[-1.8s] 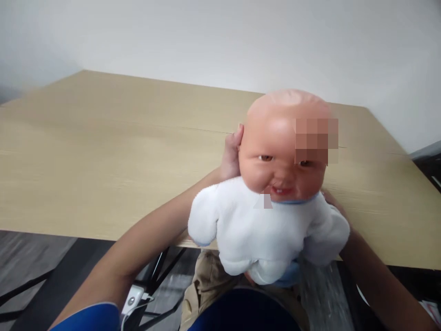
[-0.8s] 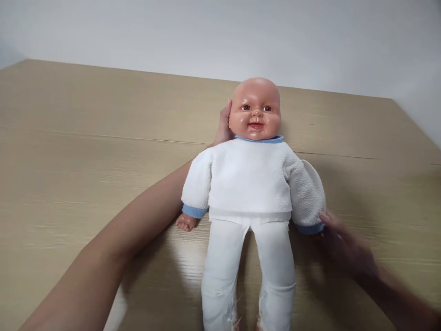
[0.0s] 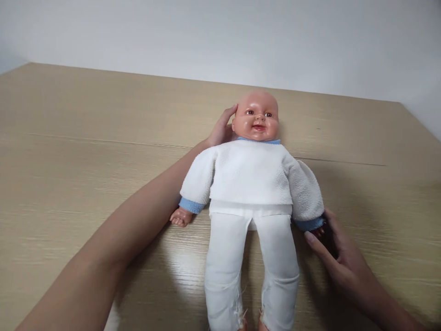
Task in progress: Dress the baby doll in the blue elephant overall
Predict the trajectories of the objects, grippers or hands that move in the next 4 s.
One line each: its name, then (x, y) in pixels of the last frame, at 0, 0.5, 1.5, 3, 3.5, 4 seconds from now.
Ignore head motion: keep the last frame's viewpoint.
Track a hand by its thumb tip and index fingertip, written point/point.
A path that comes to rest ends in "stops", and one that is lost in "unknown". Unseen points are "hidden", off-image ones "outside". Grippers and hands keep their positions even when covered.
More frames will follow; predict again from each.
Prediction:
blue elephant overall: outside outside outside outside (291, 329) hidden
right hand: (304, 233)/(307, 202) (305, 234)/(308, 204) (304, 233)/(304, 207) outside (325, 330)/(309, 307) unknown

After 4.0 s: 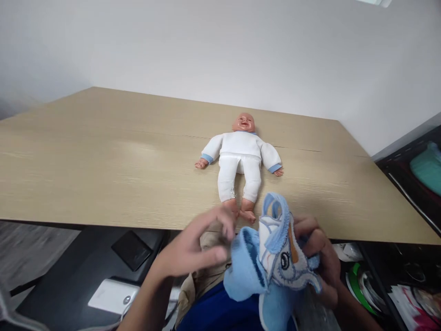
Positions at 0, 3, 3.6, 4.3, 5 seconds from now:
blue elephant overall: (270, 265) (250, 131) (242, 136) (249, 142) (245, 151)
left hand: (229, 257)/(229, 240) (244, 103)/(240, 118) (252, 102)/(245, 112) (253, 129)/(248, 129) (249, 133)/(246, 132)
right hand: (301, 265)/(304, 263) (286, 109)/(293, 105) (268, 149)/(259, 130) (269, 165)/(263, 157) (256, 176)/(247, 166)

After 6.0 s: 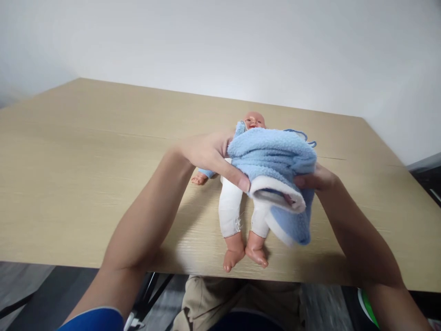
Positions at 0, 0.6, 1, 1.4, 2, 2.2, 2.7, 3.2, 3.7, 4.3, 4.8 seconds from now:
blue elephant overall: (273, 175) (273, 205) (258, 235) (249, 227) (247, 241) (243, 229) (243, 227) (242, 212) (247, 206) (256, 212) (256, 217)
left hand: (256, 197)/(237, 178) (262, 228)/(263, 198) (246, 231)/(243, 216) (235, 222)/(236, 209) (229, 234)/(229, 218) (227, 226)/(228, 222) (226, 233)/(224, 235) (221, 219)/(216, 206) (227, 205)/(224, 193) (247, 193)/(241, 169) (253, 213)/(245, 193)
right hand: (287, 184)/(263, 165) (283, 234)/(257, 190) (257, 228)/(258, 226) (251, 224)/(247, 214) (246, 238)/(254, 229) (240, 227)/(243, 221) (241, 226)/(242, 209) (244, 225)/(243, 210) (250, 211)/(249, 190) (273, 205)/(264, 188) (272, 217)/(261, 195)

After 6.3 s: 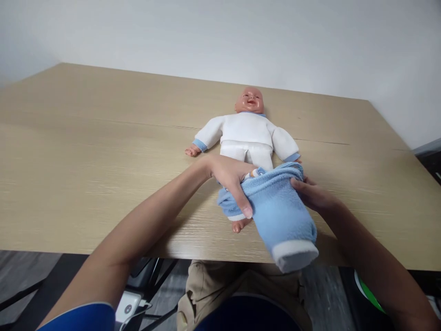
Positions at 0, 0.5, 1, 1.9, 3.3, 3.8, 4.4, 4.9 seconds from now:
blue elephant overall: (271, 204) (267, 193) (265, 186) (266, 214) (259, 196) (254, 181) (249, 165) (247, 171)
left hand: (249, 227)/(247, 221) (257, 206)/(278, 188) (258, 211)/(275, 193) (258, 217)/(258, 198) (245, 205)/(241, 178) (234, 161)/(233, 160) (234, 132)/(224, 138) (224, 145)/(230, 147)
right hand: (285, 183)/(277, 187) (293, 207)/(277, 195) (292, 219)/(267, 196) (272, 227)/(272, 217) (285, 204)/(282, 188) (272, 162)/(271, 163) (275, 146)/(276, 146) (272, 152)/(271, 154)

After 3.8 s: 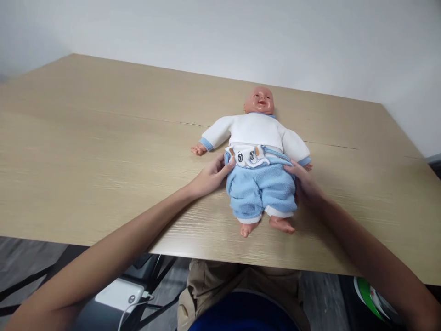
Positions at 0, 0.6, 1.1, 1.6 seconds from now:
blue elephant overall: (260, 183) (256, 166) (254, 172) (254, 171)
left hand: (241, 162)/(240, 160) (243, 132)/(232, 137) (232, 144)/(237, 146) (243, 137)/(234, 146)
right hand: (280, 164)/(278, 164) (284, 148)/(285, 148) (280, 154)/(279, 156) (273, 144)/(278, 149)

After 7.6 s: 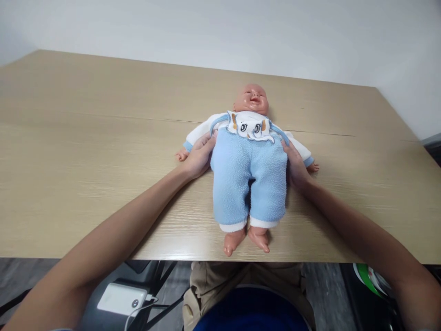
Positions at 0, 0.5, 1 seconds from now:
left hand: (220, 131)/(220, 143) (218, 130)/(214, 140) (211, 129)/(212, 130)
right hand: (278, 141)/(275, 141) (281, 141)/(285, 150) (218, 109)/(215, 109)

